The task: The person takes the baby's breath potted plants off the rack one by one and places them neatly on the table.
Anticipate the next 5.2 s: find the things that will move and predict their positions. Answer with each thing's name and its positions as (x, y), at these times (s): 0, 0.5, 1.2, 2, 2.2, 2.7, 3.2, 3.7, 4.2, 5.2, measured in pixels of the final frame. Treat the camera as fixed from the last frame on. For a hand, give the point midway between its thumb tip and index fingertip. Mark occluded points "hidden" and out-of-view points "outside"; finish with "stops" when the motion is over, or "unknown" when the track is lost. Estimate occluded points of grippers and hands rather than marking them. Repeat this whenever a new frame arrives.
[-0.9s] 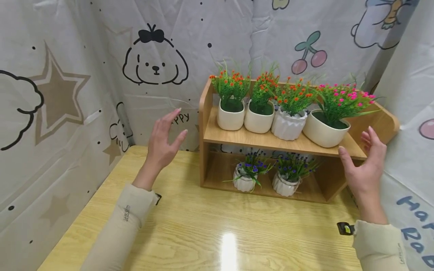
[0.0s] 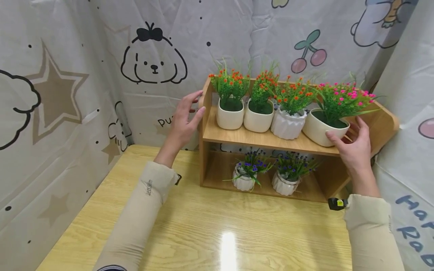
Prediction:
pink flowers in oval white pot: (329, 118) (329, 118) (329, 119) (329, 118) (332, 118) (344, 121) (358, 135) (369, 157) (358, 182) (340, 202)
right hand: (339, 124) (332, 126) (332, 126) (330, 126) (332, 126) (344, 129) (356, 146) (363, 171) (354, 192) (337, 209)

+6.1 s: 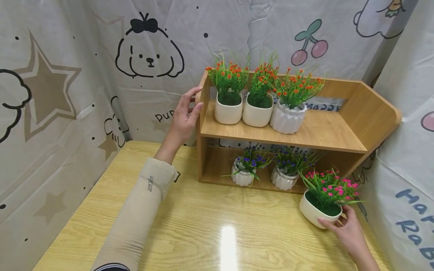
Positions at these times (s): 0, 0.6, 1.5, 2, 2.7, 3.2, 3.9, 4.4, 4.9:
pink flowers in oval white pot: (324, 202) (324, 204) (326, 203) (329, 202) (333, 201) (331, 201) (334, 199) stops
right hand: (327, 208) (324, 209) (325, 208) (327, 206) (330, 208) (332, 207) (365, 168) (308, 115) (290, 109)

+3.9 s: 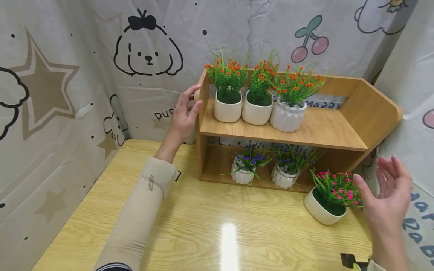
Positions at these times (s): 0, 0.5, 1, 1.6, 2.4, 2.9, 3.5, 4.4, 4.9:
orange flowers in ribbed white pot: (291, 102) (291, 102) (291, 102) (292, 104) (318, 116) (336, 155) (355, 215) (352, 247) (348, 244)
right hand: (365, 166) (309, 113) (290, 106) (291, 109) (313, 120) (330, 157) (347, 210) (346, 237) (343, 237)

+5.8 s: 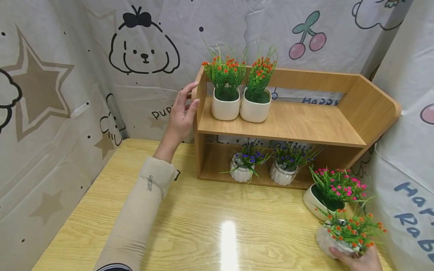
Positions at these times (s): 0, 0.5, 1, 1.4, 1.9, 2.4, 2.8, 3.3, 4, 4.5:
left hand: (198, 93) (199, 93) (199, 93) (199, 93) (198, 93) (198, 93) (199, 93) (198, 93) (208, 102) (239, 115)
right hand: (333, 230) (332, 226) (332, 224) (332, 225) (332, 224) (335, 225) (363, 223) (389, 196) (402, 120) (387, 106)

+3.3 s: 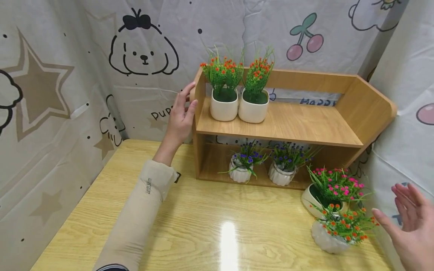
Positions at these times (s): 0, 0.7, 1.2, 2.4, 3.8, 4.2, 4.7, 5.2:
orange flowers in smooth white pot: (254, 94) (254, 94) (254, 94) (257, 93) (261, 101) (253, 117) (226, 141) (213, 160)
left hand: (197, 93) (206, 102) (236, 116) (253, 102) (255, 113) (245, 127) (221, 151) (209, 170)
right hand: (386, 196) (397, 120) (383, 106) (379, 108) stops

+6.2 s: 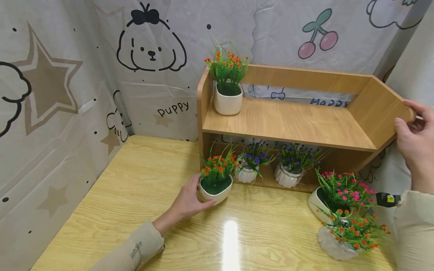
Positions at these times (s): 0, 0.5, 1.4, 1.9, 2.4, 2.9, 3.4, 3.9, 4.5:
left hand: (211, 186) (210, 188) (208, 188) (208, 188) (208, 189) (208, 146) (233, 93) (228, 90) (231, 95)

